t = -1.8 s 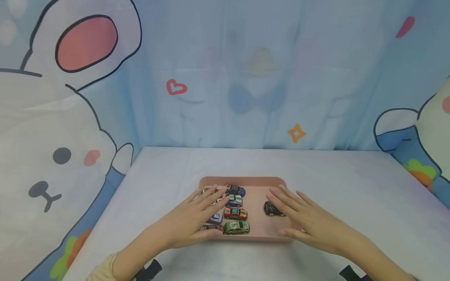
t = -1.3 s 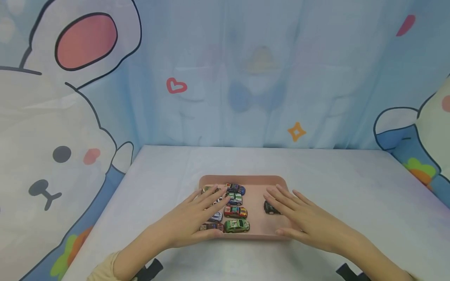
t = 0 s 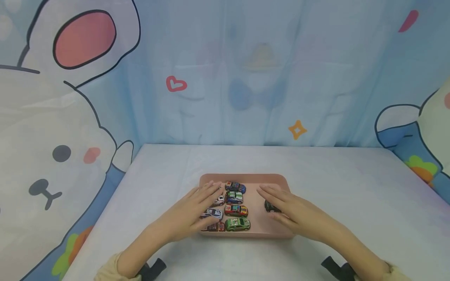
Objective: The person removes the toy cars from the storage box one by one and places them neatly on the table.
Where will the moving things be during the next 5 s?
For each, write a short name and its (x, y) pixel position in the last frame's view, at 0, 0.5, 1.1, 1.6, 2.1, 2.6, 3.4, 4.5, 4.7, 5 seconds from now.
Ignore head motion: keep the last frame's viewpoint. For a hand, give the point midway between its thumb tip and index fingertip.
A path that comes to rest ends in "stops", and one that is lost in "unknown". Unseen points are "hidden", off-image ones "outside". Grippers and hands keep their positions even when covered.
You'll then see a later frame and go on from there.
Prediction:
light green toy race car: (238, 224) (238, 224) (238, 224) (238, 224) (237, 224) (237, 224) (259, 205) (300, 184) (299, 186) (298, 188)
left hand: (234, 200) (224, 190) (213, 192) (212, 197) stops
right hand: (273, 199) (266, 196) (260, 210) (258, 217) (254, 221) (254, 221) (278, 205) (315, 183) (313, 185) (312, 187)

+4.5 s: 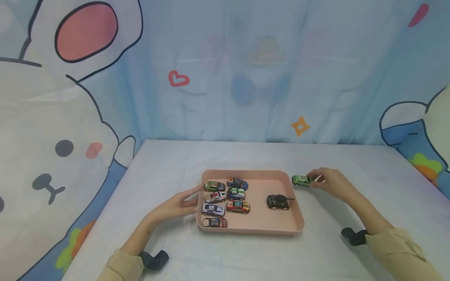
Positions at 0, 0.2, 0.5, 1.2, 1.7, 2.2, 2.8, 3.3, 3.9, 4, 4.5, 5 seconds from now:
red and orange toy race car: (238, 207) (238, 207) (238, 207) (238, 207) (238, 207) (238, 206) (238, 207) (252, 195) (292, 177) (298, 177) (310, 191) (307, 198)
right hand: (318, 181) (316, 183) (315, 185) (284, 178) (257, 201) (254, 207) (255, 206) (269, 194) (307, 178) (313, 179) (324, 192) (322, 198)

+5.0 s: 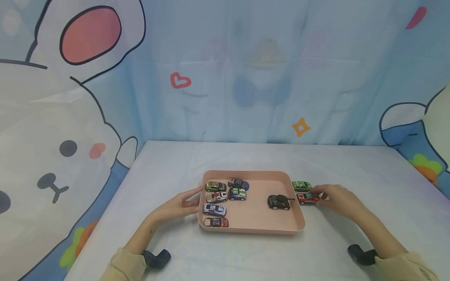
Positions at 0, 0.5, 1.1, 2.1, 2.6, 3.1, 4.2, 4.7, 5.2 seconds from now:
dark blue toy race car: (238, 183) (238, 183) (238, 183) (238, 183) (237, 184) (237, 183) (254, 178) (277, 175) (302, 182)
right hand: (323, 199) (321, 201) (305, 180) (250, 174) (252, 183) (251, 182) (267, 177) (290, 174) (314, 183)

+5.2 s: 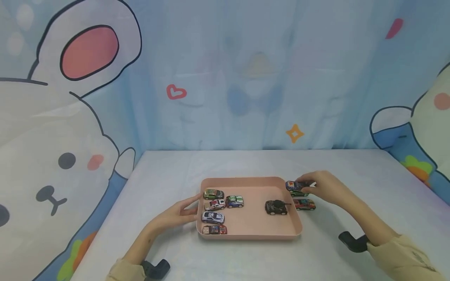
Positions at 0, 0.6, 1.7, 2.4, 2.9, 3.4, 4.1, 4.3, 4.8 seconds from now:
dark blue toy race car: (297, 186) (311, 208) (310, 218) stops
green, white and blue toy car: (235, 201) (235, 201) (235, 201) (235, 201) (235, 201) (235, 201) (234, 201) (234, 201) (234, 191)
right hand: (309, 186) (324, 208) (320, 215) (274, 183) (252, 183) (243, 190) (246, 200) (246, 200) (246, 190)

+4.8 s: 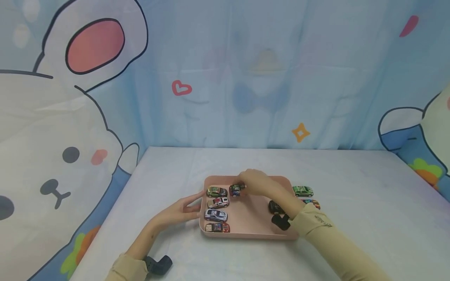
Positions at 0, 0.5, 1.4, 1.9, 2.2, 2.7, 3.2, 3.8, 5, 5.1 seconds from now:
green, white and blue toy car: (238, 190) (254, 177) (318, 187) (326, 193) stops
right hand: (249, 189) (266, 177) (327, 186) (335, 193) (334, 192) (333, 192) (327, 185) (296, 195) (285, 204) (284, 203)

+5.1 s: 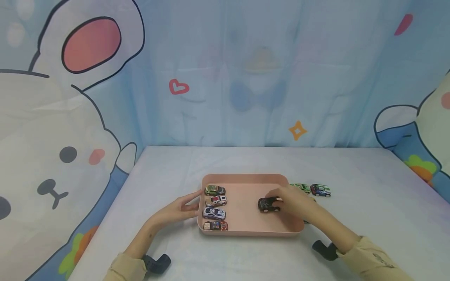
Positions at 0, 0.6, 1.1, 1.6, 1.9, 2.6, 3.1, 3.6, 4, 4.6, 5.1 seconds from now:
dark green toy tank: (269, 205) (272, 198) (291, 189) (324, 192) (332, 198) (330, 204) stops
right hand: (282, 201) (284, 196) (305, 187) (336, 190) (344, 195) (341, 200) (340, 199) (340, 198) (334, 190) (272, 165) (232, 178)

